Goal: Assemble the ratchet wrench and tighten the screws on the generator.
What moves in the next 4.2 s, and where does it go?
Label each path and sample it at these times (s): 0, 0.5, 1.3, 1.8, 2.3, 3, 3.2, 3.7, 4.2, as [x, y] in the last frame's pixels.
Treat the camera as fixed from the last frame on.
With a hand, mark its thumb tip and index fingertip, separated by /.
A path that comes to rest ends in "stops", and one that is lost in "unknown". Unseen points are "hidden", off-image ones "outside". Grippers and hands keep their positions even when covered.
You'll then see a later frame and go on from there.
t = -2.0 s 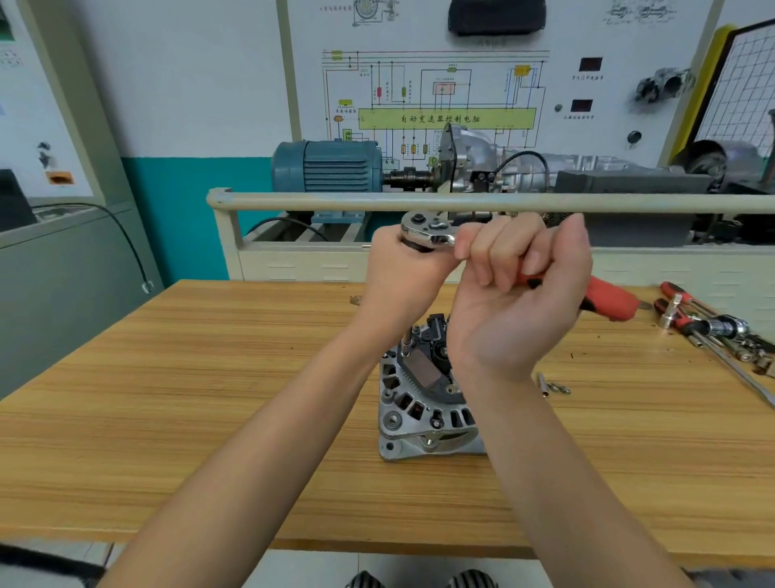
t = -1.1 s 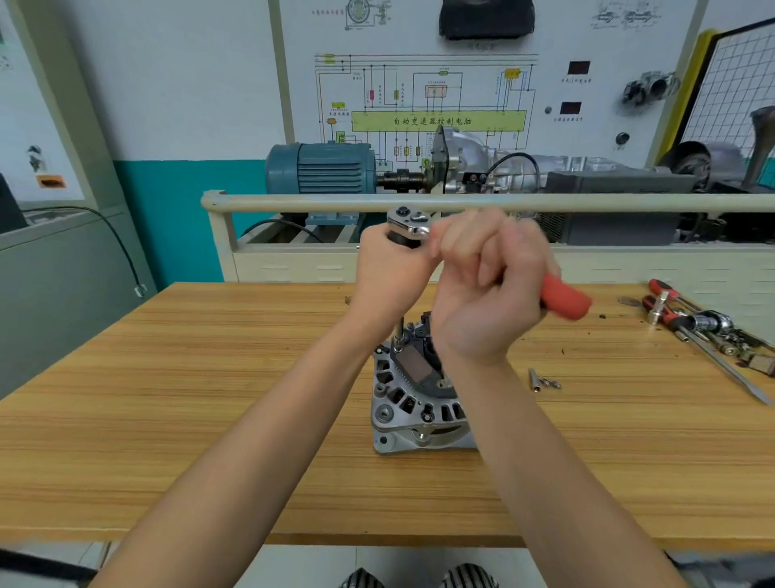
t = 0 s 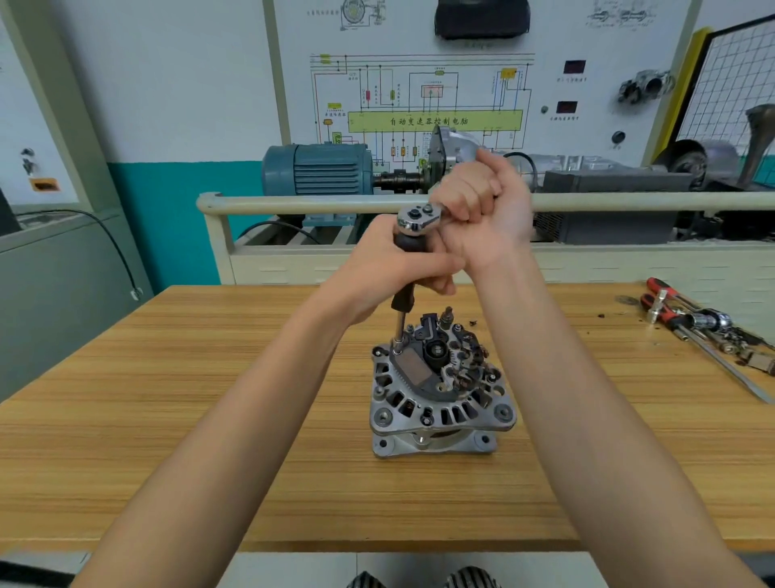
red-handled ratchet wrench: [443, 204] [459, 261] [466, 273] [444, 201] [471, 250] [475, 262] [480, 215] [497, 233] [454, 207]
black-handled socket driver: [404, 286] [393, 242] [403, 245] [403, 285] [404, 288] [407, 237] [400, 284] [412, 231] [410, 291]
left hand: [454, 268]/[437, 275] [415, 240]/[402, 254] [438, 236]/[415, 256] [445, 257]/[417, 258] [432, 242]/[416, 255] [436, 238]/[418, 256] [437, 252]/[421, 257] [440, 233]/[423, 246] [470, 268]/[431, 270]
right hand: [472, 158]/[503, 196] [473, 222]/[475, 285] [479, 235]/[463, 290] [469, 159]/[500, 190] [471, 206]/[467, 272] [484, 220]/[479, 285] [504, 159]/[519, 220] [540, 179]/[537, 239] [472, 149]/[512, 187]

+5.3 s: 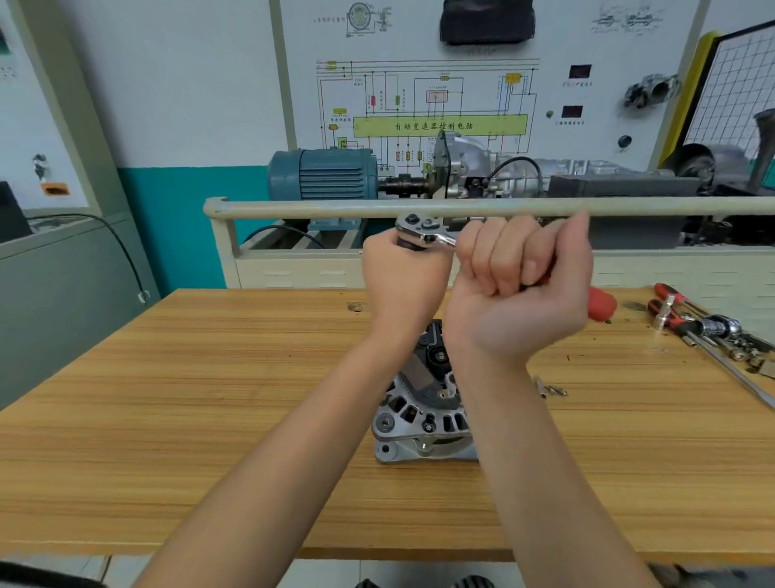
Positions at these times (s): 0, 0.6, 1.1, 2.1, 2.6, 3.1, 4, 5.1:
red-handled ratchet wrench: [494, 261] [470, 210] [450, 207] [456, 216] [448, 209] [479, 253] [473, 238] [455, 211]
black-handled socket driver: [408, 245] [399, 286] [406, 289] [403, 294] [402, 290] [396, 240] [395, 294] [407, 291]
left hand: [431, 253]/[419, 261] [436, 249]/[413, 250] [458, 267]/[423, 278] [452, 260]/[422, 264] [455, 268]/[425, 274] [423, 248]/[410, 253] [424, 255]/[407, 261] [456, 269]/[416, 275]
right hand: [547, 204]/[535, 277] [502, 156]/[520, 204] [473, 152]/[508, 189] [493, 158]/[518, 202] [483, 152]/[512, 193] [525, 197]/[503, 262] [519, 170]/[516, 244] [482, 156]/[515, 198]

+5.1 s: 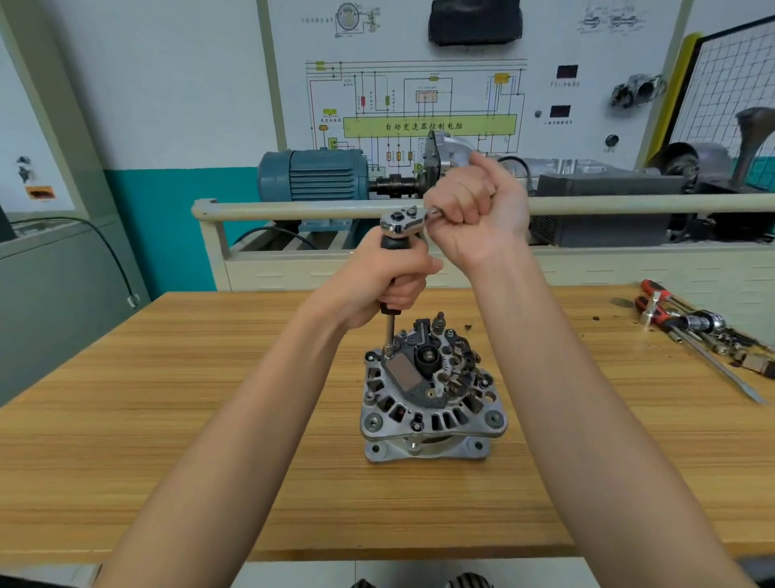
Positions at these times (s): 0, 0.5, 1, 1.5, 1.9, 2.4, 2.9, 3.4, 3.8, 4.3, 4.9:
red-handled ratchet wrench: [440, 211] [459, 217] [483, 255] [442, 207] [452, 269] [447, 212] [475, 250] [452, 212] [460, 255] [457, 221] [457, 219]
black-handled socket driver: [392, 291] [383, 288] [400, 245] [398, 290] [386, 248] [401, 295] [401, 242] [394, 288] [389, 243] [394, 293] [401, 293]
left hand: [441, 269]/[401, 275] [430, 261]/[400, 269] [424, 252]/[411, 264] [450, 268]/[414, 273] [408, 250]/[399, 262] [454, 276]/[420, 284] [428, 246]/[413, 259] [436, 257]/[409, 258] [415, 251]/[400, 258] [440, 264]/[415, 266] [449, 273]/[425, 281]
right hand: [466, 157]/[497, 197] [494, 156]/[504, 214] [529, 203]/[517, 270] [466, 162]/[501, 197] [486, 224]/[470, 296] [463, 165]/[500, 202] [510, 198]/[493, 273] [490, 166]/[513, 209] [487, 208]/[476, 279] [495, 170]/[517, 216] [489, 166]/[516, 210]

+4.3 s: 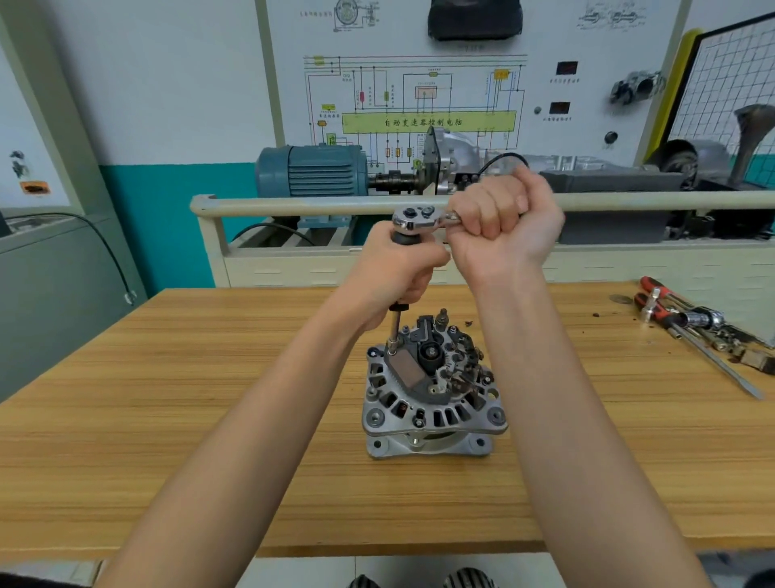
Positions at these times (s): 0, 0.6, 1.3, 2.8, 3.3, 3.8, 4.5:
red-handled ratchet wrench: [463, 216] [462, 214] [474, 217] [478, 235] [475, 223] [446, 210] [445, 206]
left hand: [445, 260]/[421, 262] [454, 269]/[431, 277] [432, 251]/[417, 258] [423, 253]/[407, 257] [432, 248]/[409, 253] [446, 274]/[414, 279] [448, 261]/[421, 268]
right hand: [501, 165]/[525, 211] [495, 161]/[523, 206] [511, 159]/[521, 215] [525, 175]/[521, 243] [508, 165]/[514, 224] [483, 153]/[513, 193] [482, 149]/[509, 189]

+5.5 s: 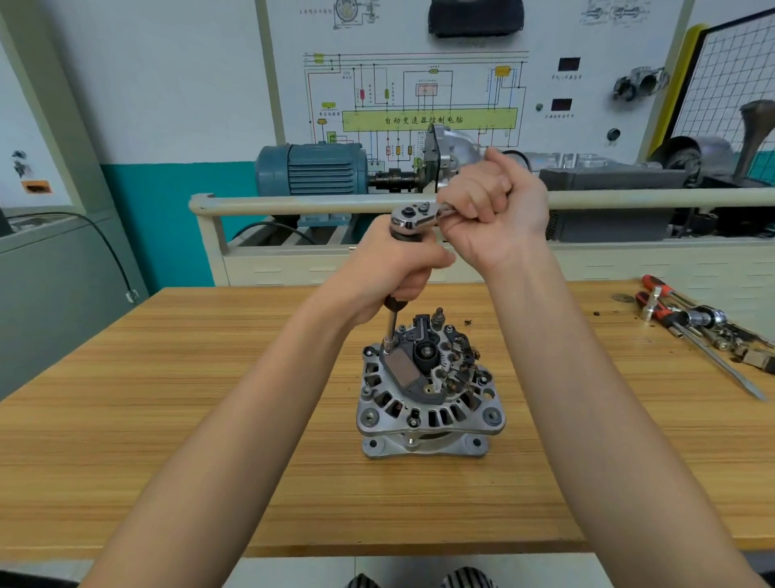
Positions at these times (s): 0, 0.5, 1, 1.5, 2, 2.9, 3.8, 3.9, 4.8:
red-handled ratchet wrench: [449, 207] [440, 202] [466, 235] [429, 199] [433, 204] [429, 198] [461, 204] [459, 221] [454, 216]
black-handled socket driver: [397, 289] [387, 287] [382, 232] [386, 285] [382, 288] [388, 284] [385, 284] [377, 230] [380, 286]
left hand: [451, 262]/[417, 262] [439, 267]/[409, 273] [417, 240]/[396, 247] [437, 253]/[400, 257] [430, 256]/[402, 261] [441, 260]/[399, 267] [424, 242]/[399, 246] [405, 239]/[391, 242] [415, 245]/[390, 250]
right hand: [477, 155]/[509, 191] [470, 140]/[500, 181] [506, 174]/[493, 244] [458, 141]/[489, 176] [474, 140]/[496, 188] [452, 144]/[485, 181] [491, 146]/[505, 200] [490, 158]/[496, 228] [490, 148]/[489, 219]

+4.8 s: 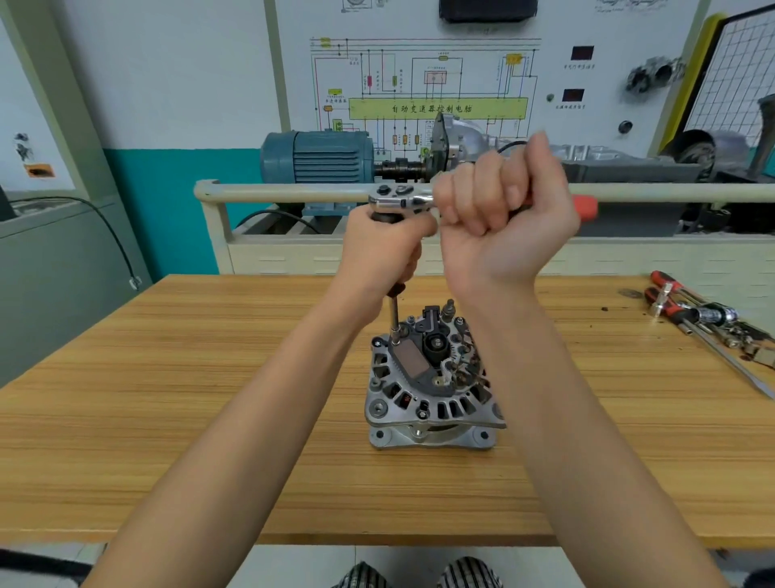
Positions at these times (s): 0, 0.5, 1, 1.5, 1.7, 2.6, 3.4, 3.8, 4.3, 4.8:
red-handled ratchet wrench: [475, 202] [475, 203] [450, 191] [481, 202] [451, 191] [451, 194] [467, 198] [464, 202] [498, 229] [449, 195]
black-handled socket driver: [392, 275] [394, 276] [407, 278] [394, 274] [406, 278] [396, 276] [403, 278] [414, 285] [399, 225] [400, 278]
left hand: [429, 234]/[404, 238] [438, 233]/[410, 238] [468, 283]/[427, 281] [429, 241]/[409, 244] [463, 261]/[426, 266] [444, 249]/[402, 259] [454, 249]/[422, 252] [472, 267]/[440, 277] [430, 234]/[419, 237] [448, 240]/[418, 252]
right hand: [514, 131]/[514, 205] [513, 142]/[524, 197] [461, 133]/[505, 165] [520, 133]/[523, 203] [470, 131]/[512, 164] [495, 135]/[523, 179] [509, 140]/[538, 185] [487, 132]/[527, 168] [542, 166]/[534, 242] [489, 131]/[521, 173]

